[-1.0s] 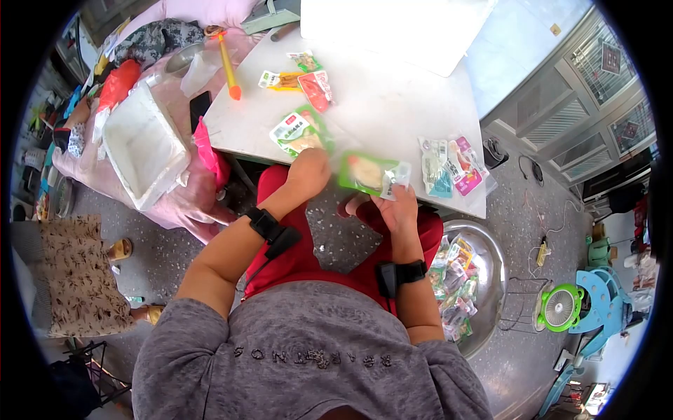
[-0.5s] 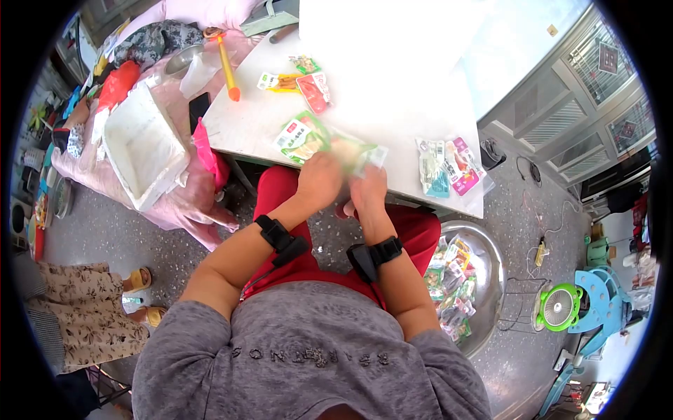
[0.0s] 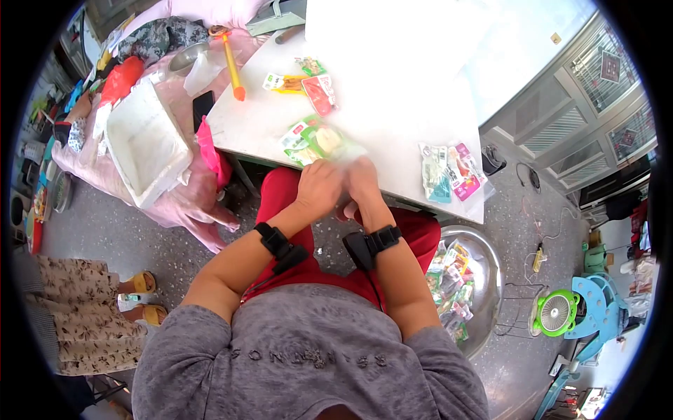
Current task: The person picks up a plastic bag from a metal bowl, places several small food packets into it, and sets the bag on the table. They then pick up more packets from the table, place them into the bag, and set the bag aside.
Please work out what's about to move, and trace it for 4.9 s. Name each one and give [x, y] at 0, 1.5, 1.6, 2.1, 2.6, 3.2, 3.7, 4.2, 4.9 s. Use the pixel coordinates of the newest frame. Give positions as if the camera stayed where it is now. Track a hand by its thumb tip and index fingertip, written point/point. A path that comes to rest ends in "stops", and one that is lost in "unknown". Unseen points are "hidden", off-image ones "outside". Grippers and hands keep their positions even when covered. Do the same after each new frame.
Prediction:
green-edged food packet in clear plastic: [334, 144] [487, 263] [488, 277] hidden hidden hidden hidden hidden hidden
green and white food packet with red logo: [304, 143] [476, 259] [479, 279] hidden hidden hidden hidden hidden hidden
left hand: [337, 183]/[335, 179] [298, 220]/[301, 209] [299, 217]/[301, 206] [286, 216]/[285, 206] [278, 205]/[276, 191] [268, 176]/[262, 168] [270, 173]/[262, 170] [272, 179]/[264, 170] outside
right hand: [348, 162]/[348, 164] [507, 270]/[504, 267] [502, 280]/[498, 280] [457, 324]/[451, 325] [451, 248]/[451, 247] [412, 219]/[421, 213] [412, 216]/[421, 214] [403, 214]/[412, 210] [407, 217]/[415, 213]

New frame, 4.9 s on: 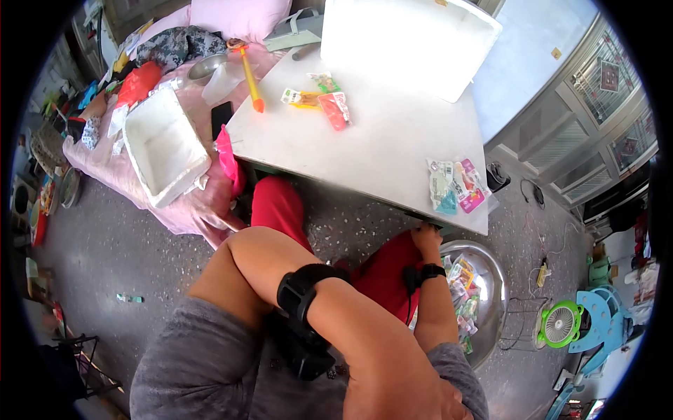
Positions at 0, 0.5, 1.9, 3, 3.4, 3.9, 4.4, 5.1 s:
left hand: outside outside [360, 386]/[383, 400] [303, 200]/[298, 184] [294, 178]/[291, 178] [302, 185]/[306, 194] [298, 201]/[298, 206] [289, 215]/[292, 224]
right hand: [415, 229]/[423, 225] [417, 229]/[423, 226] [416, 229]/[423, 226] [414, 225]/[420, 226] [419, 218]/[422, 216] [412, 215]/[396, 221] [410, 221]/[392, 225] [413, 228]/[397, 232]

